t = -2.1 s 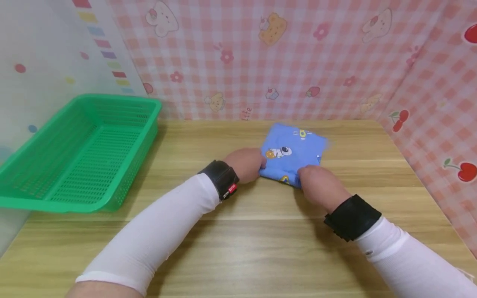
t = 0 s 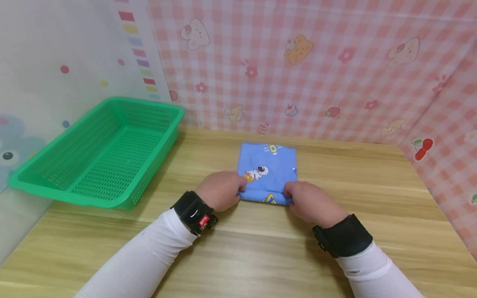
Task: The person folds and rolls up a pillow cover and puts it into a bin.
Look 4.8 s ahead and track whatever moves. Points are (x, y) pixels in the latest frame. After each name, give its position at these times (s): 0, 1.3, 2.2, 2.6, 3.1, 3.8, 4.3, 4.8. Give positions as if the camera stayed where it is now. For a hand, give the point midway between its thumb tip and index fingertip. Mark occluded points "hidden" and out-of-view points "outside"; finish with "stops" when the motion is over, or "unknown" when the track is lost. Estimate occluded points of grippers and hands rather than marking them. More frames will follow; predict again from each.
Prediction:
left hand: (240, 193) (244, 183) (241, 189) (241, 188) (242, 188) (247, 185) stops

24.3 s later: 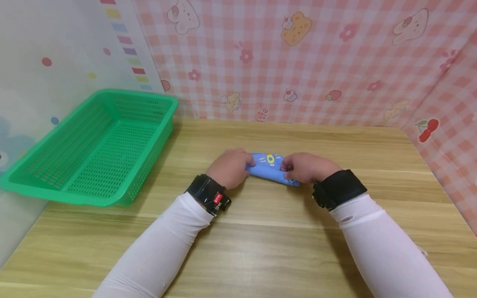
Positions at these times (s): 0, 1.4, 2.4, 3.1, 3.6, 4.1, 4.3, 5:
left hand: (251, 167) (248, 162) (251, 164) (251, 160) stops
right hand: (280, 175) (281, 169) (284, 174) (283, 167) (287, 166) (284, 162) stops

